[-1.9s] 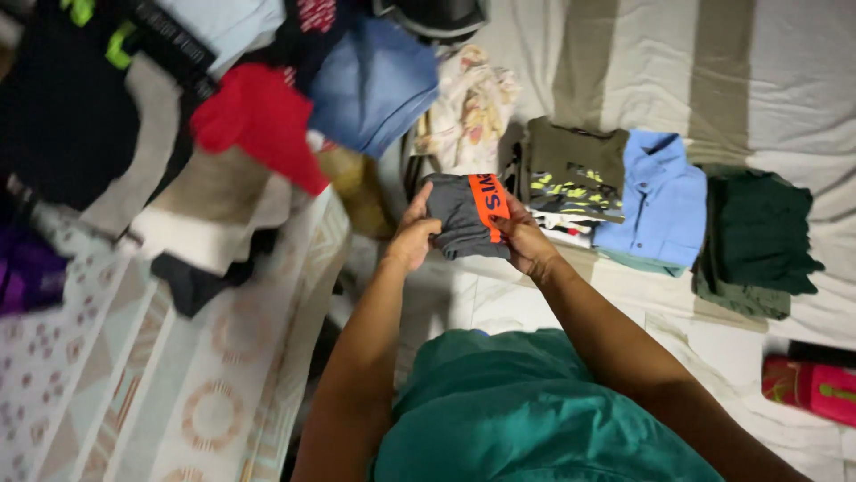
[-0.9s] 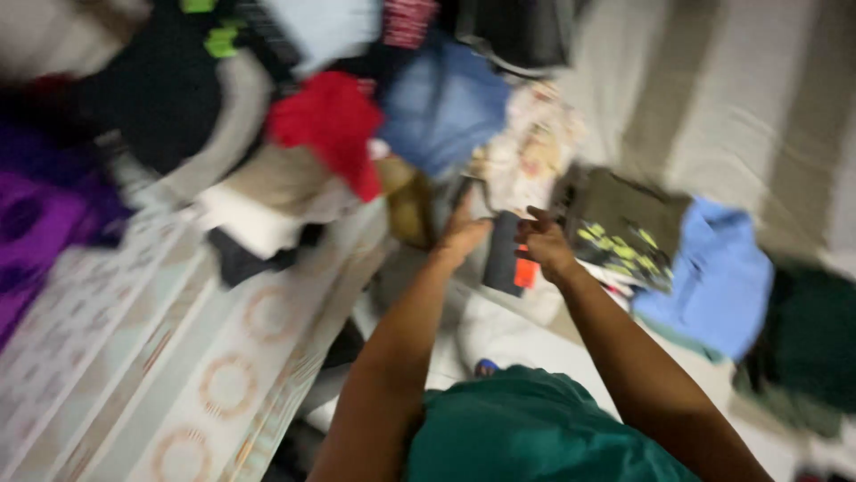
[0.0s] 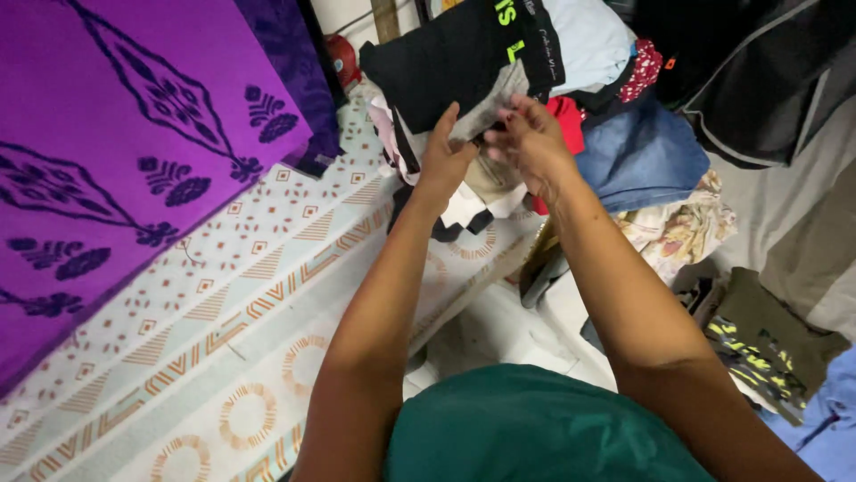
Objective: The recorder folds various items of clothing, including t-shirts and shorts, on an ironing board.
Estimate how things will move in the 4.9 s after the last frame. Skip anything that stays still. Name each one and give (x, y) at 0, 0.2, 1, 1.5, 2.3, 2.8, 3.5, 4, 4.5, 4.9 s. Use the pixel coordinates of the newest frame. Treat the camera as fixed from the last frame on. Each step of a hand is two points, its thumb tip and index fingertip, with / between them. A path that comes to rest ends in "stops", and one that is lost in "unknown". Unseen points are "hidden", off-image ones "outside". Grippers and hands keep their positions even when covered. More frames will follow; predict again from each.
black boxer briefs with neon green lettering: (441, 60) (441, 60) (433, 76) (408, 91) (358, 250) (348, 259) (350, 268) (318, 232) (309, 211) (304, 280)
left hand: (476, 147)/(457, 104) (463, 136)/(444, 93) (455, 110)/(443, 79) (357, 138)/(345, 118) (317, 247)/(322, 233) (290, 246)/(294, 231) (318, 227)/(311, 227) (313, 232)/(304, 205) (281, 230)/(247, 193) (249, 334)/(243, 300)
right hand: (511, 114)/(511, 97) (504, 90)/(502, 86) (490, 69)/(504, 57) (364, 171)/(358, 154) (397, 230)/(364, 211) (377, 269)/(368, 251) (318, 227)/(305, 230) (328, 289)/(329, 239) (371, 205)/(364, 187) (383, 272)/(375, 274)

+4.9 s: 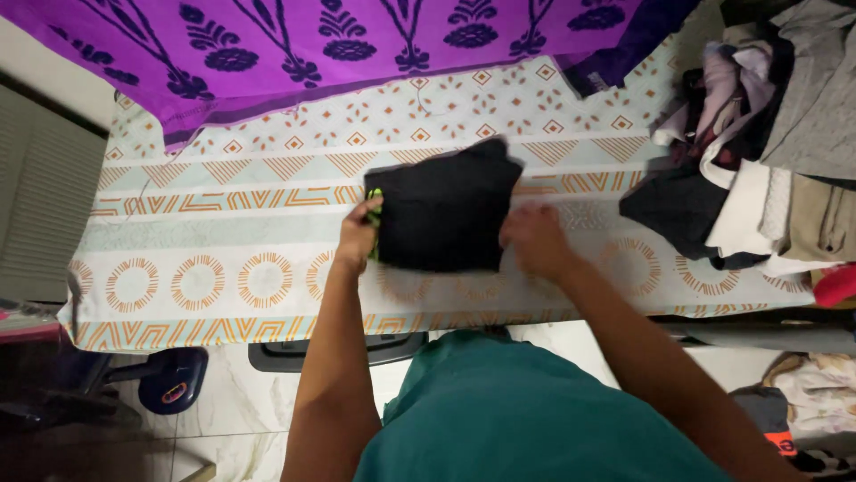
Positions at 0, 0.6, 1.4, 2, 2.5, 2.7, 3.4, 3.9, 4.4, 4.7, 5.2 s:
black boxer briefs with neon green lettering: (441, 210) (442, 228) (475, 224) (483, 222) (525, 196) (570, 190) outside outside (827, 423) stops
left hand: (373, 232)/(382, 199) (379, 235)/(393, 204) (472, 235)/(463, 182) (470, 232)/(458, 190) (519, 212)/(524, 145) (557, 206)/(565, 132) outside outside outside outside outside
right hand: (519, 248)/(510, 246) (491, 186)/(497, 174) (495, 186)/(465, 186) (500, 224)/(524, 205) (553, 192)/(527, 189) (610, 194)/(585, 183) outside outside outside outside outside

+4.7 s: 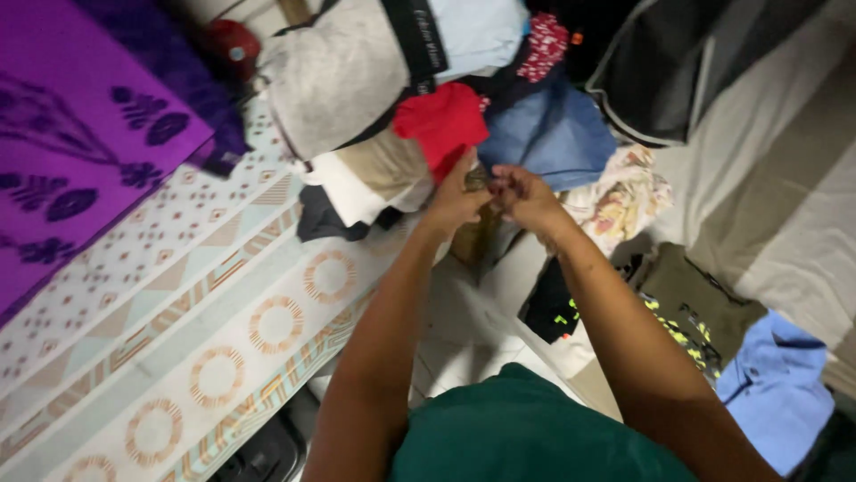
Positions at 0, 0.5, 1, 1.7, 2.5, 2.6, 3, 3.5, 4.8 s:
light gray boxer briefs with black waistband: (345, 74) (345, 74) (280, 57) (245, 101) (198, 203) (192, 207) (157, 262) (229, 307) (132, 243)
left hand: (487, 195)/(472, 151) (395, 122)/(372, 76) (368, 77)/(350, 51) (213, 96)/(212, 85) (130, 263)/(128, 256) (119, 260)/(111, 258) (50, 312)/(42, 313) (216, 322)/(145, 336) (113, 323)/(95, 306)
right hand: (501, 192)/(494, 170) (428, 81)/(435, 59) (376, 63)/(385, 53) (307, 48)/(308, 39) (289, 59)/(289, 56) (296, 50)/(300, 50) (270, 226)/(260, 239) (281, 237)/(281, 230) (258, 204)/(242, 169)

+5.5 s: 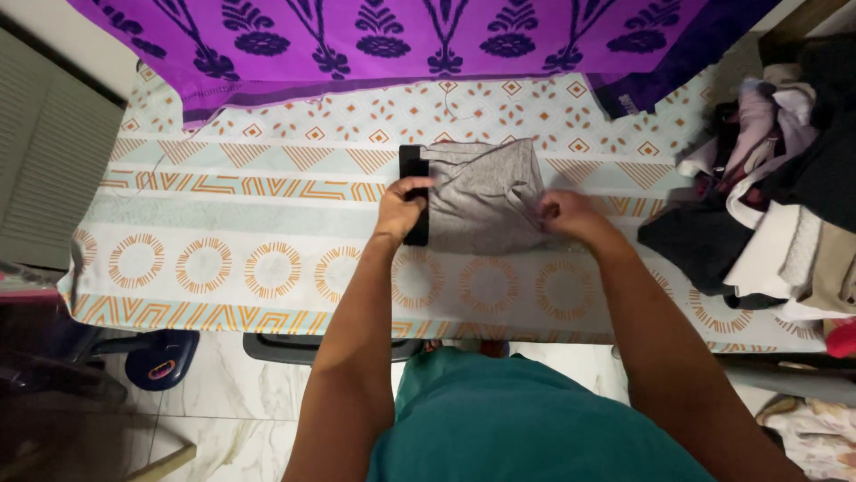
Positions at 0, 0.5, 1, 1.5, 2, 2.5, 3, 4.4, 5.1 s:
light gray boxer briefs with black waistband: (475, 195) (475, 215) (458, 199) (458, 194) (492, 193) (491, 194) (501, 187) outside (826, 475)
left hand: (423, 205)/(428, 185) (426, 203)/(433, 176) (420, 202)/(380, 161) (418, 204)/(403, 162) (496, 201)/(494, 143) (484, 219)/(460, 171) (496, 200)/(496, 181) outside (855, 412)/outside
right hand: (544, 224)/(540, 215) (505, 192)/(496, 161) (490, 180)/(491, 155) (511, 199)/(517, 167) (532, 183)/(507, 177) (518, 197)/(531, 157) (523, 207)/(539, 183) outside (835, 454)/outside

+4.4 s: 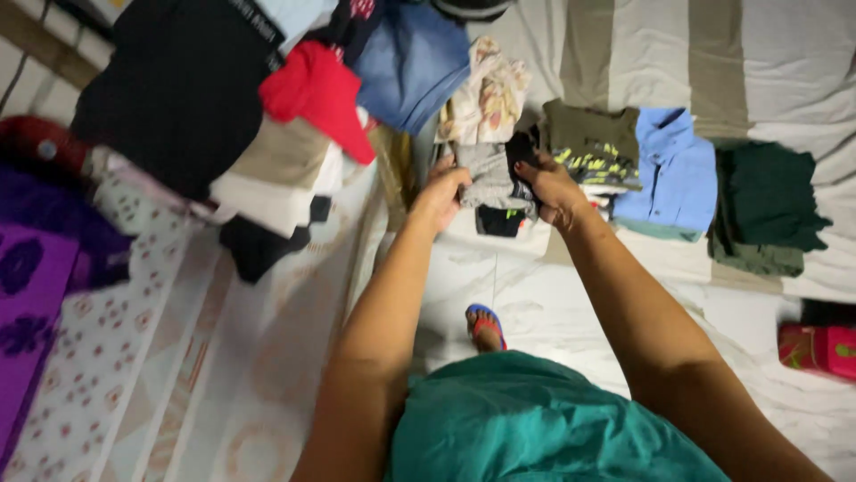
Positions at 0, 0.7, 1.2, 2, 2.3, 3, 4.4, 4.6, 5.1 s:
light gray boxer briefs with black waistband: (492, 174) (414, 285) stops
black Calvin Klein boxer briefs: (181, 94) (181, 94) (181, 94) (100, 193) (95, 250) (143, 350) (223, 420) (204, 423) (92, 365)
left hand: (469, 181)/(476, 157) (447, 192)/(431, 162) (304, 167)/(270, 141) (184, 238)/(55, 225) outside outside (119, 397)/(112, 420) (60, 430)/(30, 444) outside
right hand: (516, 166)/(511, 151) (489, 197)/(494, 179) (317, 153)/(306, 137) (136, 220)/(132, 215) (104, 265)/(30, 202) (152, 287)/(157, 271) (113, 390)/(101, 409) (137, 427)/(103, 395) (137, 337)/(114, 322)

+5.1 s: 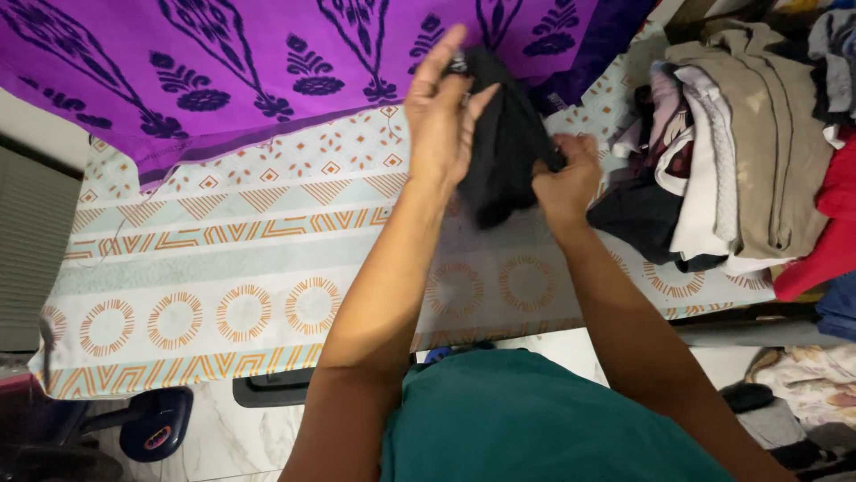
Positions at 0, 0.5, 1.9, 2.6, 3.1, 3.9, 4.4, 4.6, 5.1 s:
black Calvin Klein boxer briefs: (502, 141) (448, 179) (474, 218) (431, 202) (425, 211) (436, 233) (437, 223) (451, 223) (466, 224)
left hand: (469, 81)/(461, 34) (375, 224)/(357, 211) (409, 225)/(416, 199) (377, 232)/(371, 195) (368, 239)/(359, 201) (356, 232)/(359, 200) (380, 240)/(364, 200) (401, 239)/(379, 188) (487, 234)/(478, 177)
right hand: (543, 162)/(554, 141) (518, 201)/(520, 197) (516, 214)/(515, 195) (489, 186)/(509, 177) (463, 193)/(466, 169) (500, 181)/(517, 165) (431, 229)/(437, 200) (447, 220)/(444, 200) (503, 190)/(473, 180)

